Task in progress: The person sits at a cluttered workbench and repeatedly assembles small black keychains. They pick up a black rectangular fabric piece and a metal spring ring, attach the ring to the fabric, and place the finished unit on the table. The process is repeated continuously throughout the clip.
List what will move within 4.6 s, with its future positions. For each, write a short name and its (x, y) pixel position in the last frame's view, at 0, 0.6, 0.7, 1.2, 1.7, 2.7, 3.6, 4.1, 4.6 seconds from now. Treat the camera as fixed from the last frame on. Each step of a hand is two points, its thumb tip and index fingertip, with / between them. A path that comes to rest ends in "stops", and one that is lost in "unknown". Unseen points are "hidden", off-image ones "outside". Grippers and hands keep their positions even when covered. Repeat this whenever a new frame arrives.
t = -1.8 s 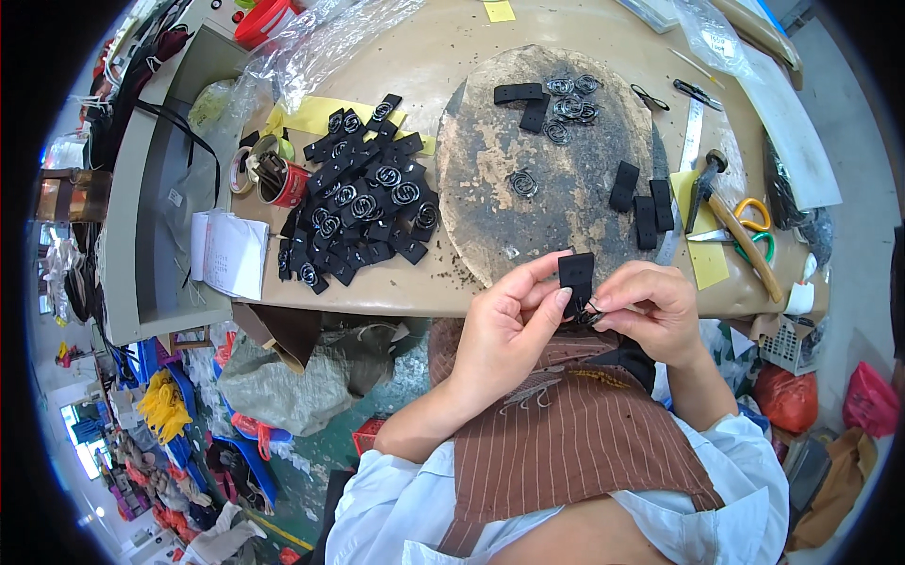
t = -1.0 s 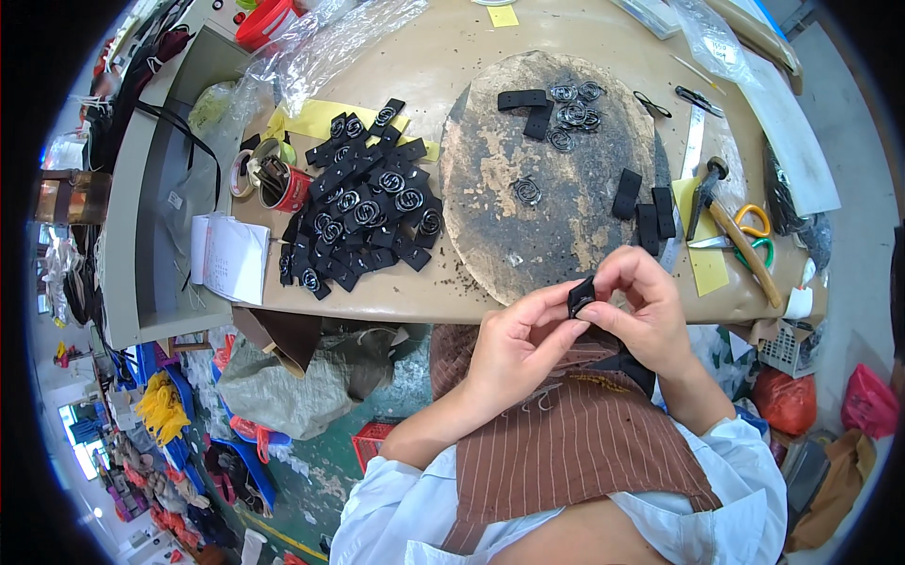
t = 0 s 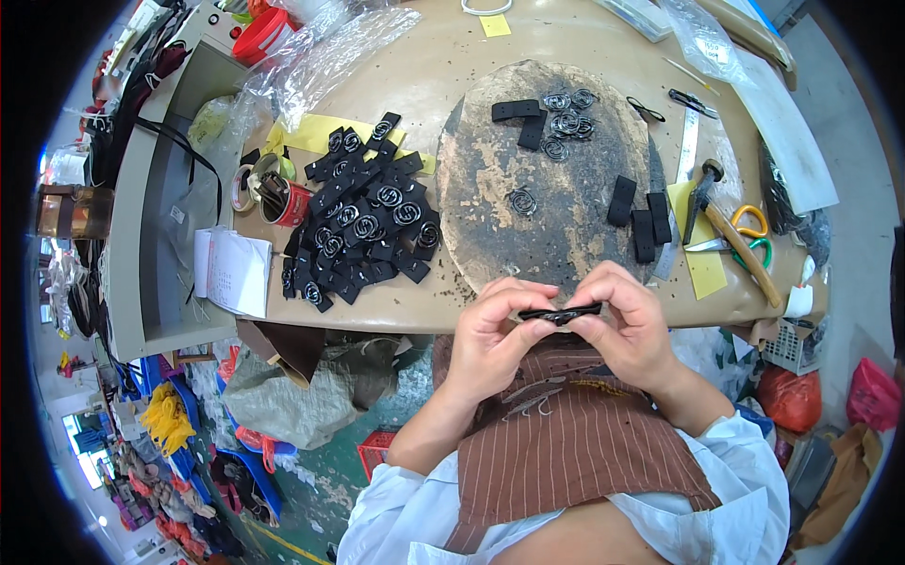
black fabric strip: (560, 312) (508, 290) (454, 240) hidden hidden hidden hidden hidden hidden
metal ring ornament: (560, 318) (509, 293) (451, 244) hidden hidden hidden hidden hidden hidden
black fabric strip: (621, 201) (621, 201) (621, 201) (621, 201) (621, 201) (621, 201) (629, 205) (622, 249) (597, 262)
metal ring ornament: (522, 202) (522, 202) (527, 206) (516, 269) (530, 314) (608, 334) (689, 233) (635, 276) (624, 297)
left hand: (552, 323)/(547, 307) (501, 297)/(492, 283) (442, 260)/(431, 247) (520, 275)/(513, 249) (532, 315)/(531, 290) (579, 332)/(584, 322) (626, 208)/(618, 191) (621, 247)/(614, 250) (590, 274)/(583, 230)
right hand: (569, 317)/(572, 296) (535, 284)/(532, 257) (525, 228)/(521, 202) (530, 264)/(524, 249) (547, 336)/(549, 319) (616, 355)/(603, 326) (685, 259)/(692, 224) (634, 291)/(641, 271) (628, 308)/(633, 289)

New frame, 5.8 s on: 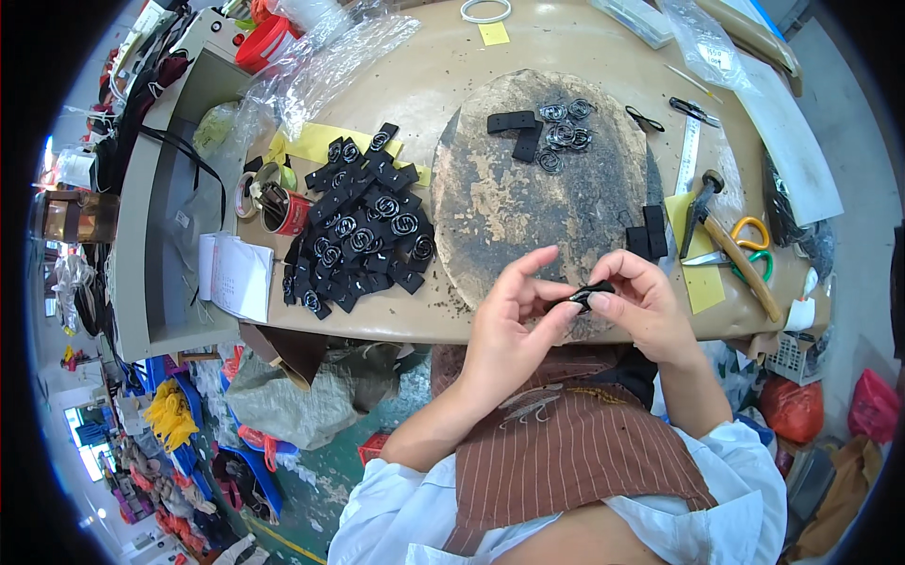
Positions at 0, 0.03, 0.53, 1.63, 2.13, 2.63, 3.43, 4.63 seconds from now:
black fabric strip: (638, 243) (638, 243) (638, 243) (591, 258) (572, 279) stops
black fabric strip: (655, 230) (655, 230) (655, 230) (602, 234) (570, 246) stops
black fabric strip: (511, 121) (511, 121) (511, 121) (511, 121) (502, 168) (500, 192) (498, 238) (498, 238)
black fabric strip: (527, 141) (527, 141) (527, 141) (527, 141) (511, 186) (522, 243) stops
black fabric strip: (645, 119) (645, 119) (645, 119) (645, 119) (645, 119) (645, 119) (635, 121) (624, 133)
metal ring ornament: (560, 137) (560, 137) (560, 137) (560, 137) (560, 137) (560, 137) (560, 137) (547, 270)
left hand: (574, 312)/(566, 270) (572, 310)/(563, 270) (568, 315)/(568, 297) (477, 175)/(473, 139) (512, 193)/(519, 175) (528, 191)/(538, 166) (458, 275)/(465, 253) (542, 271)/(547, 257)
right hand: (593, 311)/(587, 278) (594, 308)/(588, 277) (589, 317)/(590, 297) (587, 277)/(591, 231) (589, 156)/(582, 119) (627, 173)/(616, 155) (649, 131)/(637, 122) (566, 275)/(546, 254)

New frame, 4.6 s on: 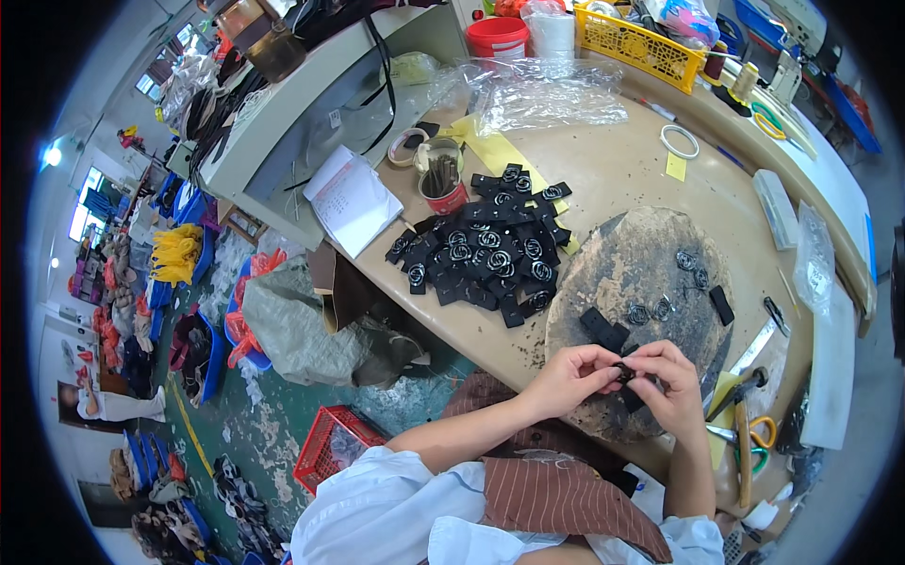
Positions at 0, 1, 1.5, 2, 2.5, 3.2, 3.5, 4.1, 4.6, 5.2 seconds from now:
black fabric strip: (598, 328) (598, 328) (598, 328) (598, 328) (598, 328) (598, 328) (598, 328) (598, 328) (619, 312) (618, 367)
metal ring ornament: (622, 373) (596, 391) (593, 395) (590, 398) (594, 396) (586, 393) (587, 391) (614, 411) (663, 405) (620, 400)
clear plastic box: (775, 209) (775, 209) (775, 209) (776, 197) (686, 182) stops
clear plastic bag with label: (814, 258) (814, 258) (814, 258) (814, 258) (827, 264) (816, 228) stops
white plastic board: (829, 367) (829, 367) (829, 367) (829, 367) (829, 367) (840, 355) (875, 307) (828, 360) stops
small bag of dark parts: (797, 422) (797, 422) (797, 422) (797, 422) (797, 422) (797, 422) (847, 368) (799, 382) stops
left hand: (615, 372)/(623, 364) (583, 388)/(585, 328) (575, 405)/(583, 357) (585, 396)/(594, 369) (588, 396)/(598, 372) (580, 392)/(592, 372) (581, 389)/(591, 369) (596, 401)/(610, 382) (600, 317)/(612, 300) (604, 367)/(622, 341)
right hand: (632, 384)/(631, 361) (608, 408)/(602, 378) (596, 426)/(601, 414) (762, 228)/(785, 206) (812, 288)/(817, 277) (823, 375)/(830, 369) (869, 372)/(872, 369) (601, 431)/(596, 414) (669, 404)/(663, 391) (624, 407)/(639, 396)

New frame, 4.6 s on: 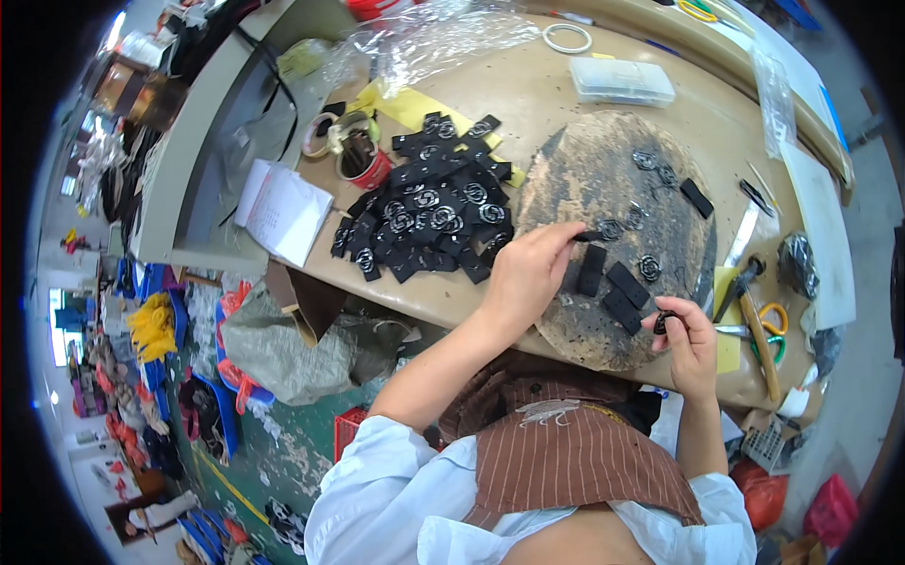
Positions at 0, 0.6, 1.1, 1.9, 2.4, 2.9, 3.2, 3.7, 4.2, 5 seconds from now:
black fabric strip: (587, 236) (602, 299) (602, 311) (594, 306) (599, 303) (604, 300) (595, 302) (579, 301) (602, 338) (423, 201)
metal ring ornament: (663, 322) (614, 335) (613, 327) (596, 313) (598, 304) (602, 304) (594, 308) (590, 308) (590, 340) (423, 200)
left hand: (568, 247)/(576, 226) (586, 305)/(598, 270) (588, 322)/(595, 280) (585, 325)/(593, 291) (586, 316)/(585, 287) (588, 305)/(592, 292) (580, 309)/(580, 290) (569, 295)/(580, 281) (568, 325)/(563, 350) (440, 208)/(424, 202)
right hand: (669, 319)/(659, 308) (621, 341)/(634, 326) (617, 336)/(623, 323) (605, 326)/(609, 300) (613, 313)/(611, 294) (607, 311)/(613, 297) (606, 315)/(609, 300) (585, 323)/(588, 279) (581, 364)/(585, 323) (668, 202)/(671, 178)

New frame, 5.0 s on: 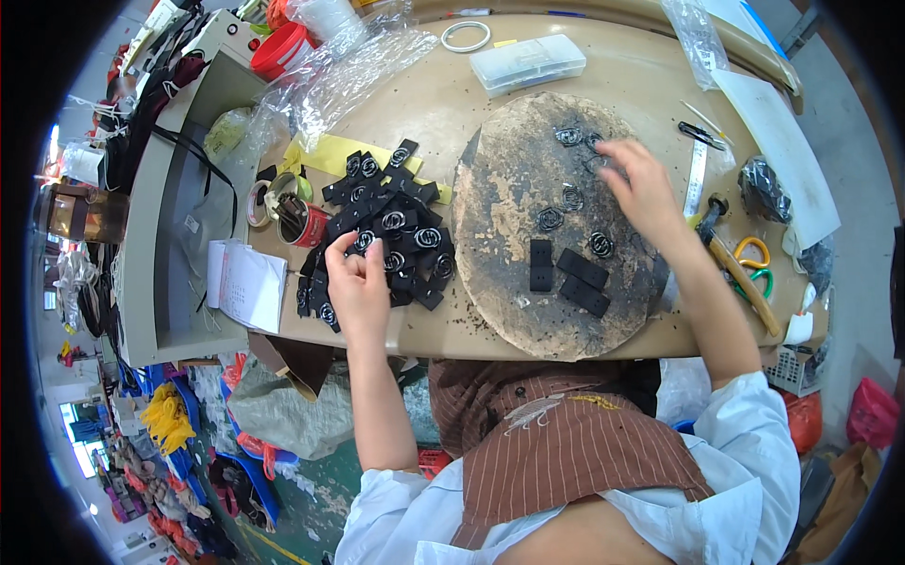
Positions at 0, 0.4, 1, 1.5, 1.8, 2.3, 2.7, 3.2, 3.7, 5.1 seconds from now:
black fabric strip: (540, 266) (540, 266) (540, 266) (540, 266) (540, 266) (540, 266) (540, 266) (540, 266) (540, 266) (579, 326)
metal ring ornament: (595, 143) (579, 180) (571, 304) (540, 318) (556, 345) (548, 332) (549, 332) (555, 332) (582, 361) (585, 344)
left hand: (380, 245)/(365, 242) (521, 297)/(514, 275) (548, 303)/(559, 293) (538, 306)/(544, 304) (548, 328)/(554, 329) (543, 325)/(547, 311) (544, 331)/(541, 317) (548, 337)/(549, 311) (568, 355)/(569, 352) (562, 342)/(569, 308)
right hand: (606, 172)/(602, 147) (580, 205)/(570, 175) (546, 325)/(546, 282) (565, 319)/(550, 300) (568, 349)/(567, 334) (567, 336)/(561, 322) (562, 347)/(564, 333) (573, 348)/(575, 334) (589, 381)/(590, 354) (597, 347)/(600, 336)

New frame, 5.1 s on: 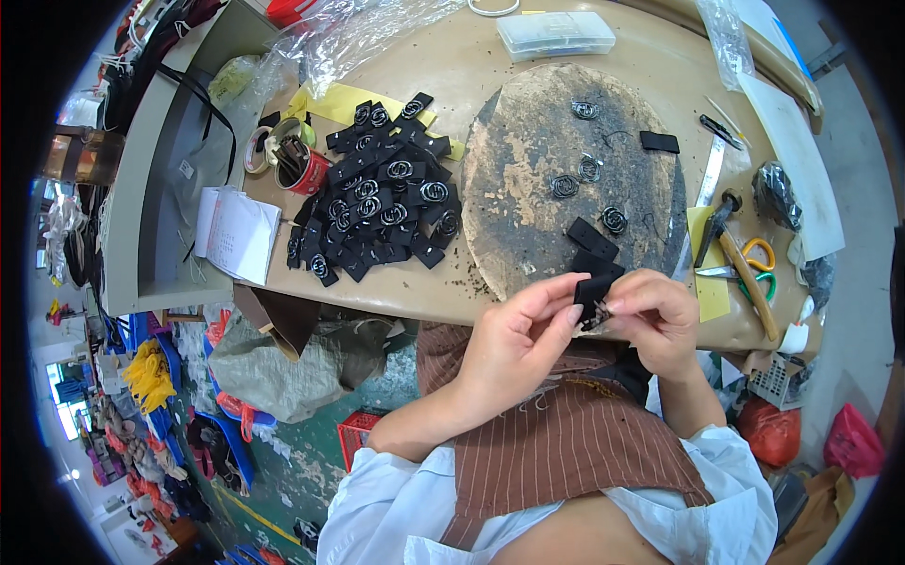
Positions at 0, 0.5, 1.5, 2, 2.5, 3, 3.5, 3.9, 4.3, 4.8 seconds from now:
black fabric strip: (590, 297) (575, 295) (576, 281) (576, 282) (558, 276) (567, 283) (580, 275) (564, 301) (555, 299) (344, 163)
metal ring ornament: (597, 315) (583, 309) (578, 286) (578, 283) (560, 278) (569, 284) (579, 279) (561, 307) (551, 305) hidden
left hand: (570, 312)/(579, 278) (564, 309)/(571, 276) (557, 289)/(561, 270) (567, 297)/(563, 276) (566, 291)/(556, 255) (565, 297)/(559, 272) (566, 281)/(566, 268) (551, 310)/(542, 285) (540, 304)/(533, 283) (455, 210)/(439, 181)
right hand: (605, 321)/(611, 309) (590, 315)/(592, 304) (582, 299)/(580, 267) (587, 297)/(583, 263) (593, 290)/(593, 256) (587, 295)/(590, 268) (588, 283)/(589, 274) (575, 312)/(578, 297) (568, 308)/(566, 281) (611, 251)/(614, 240)

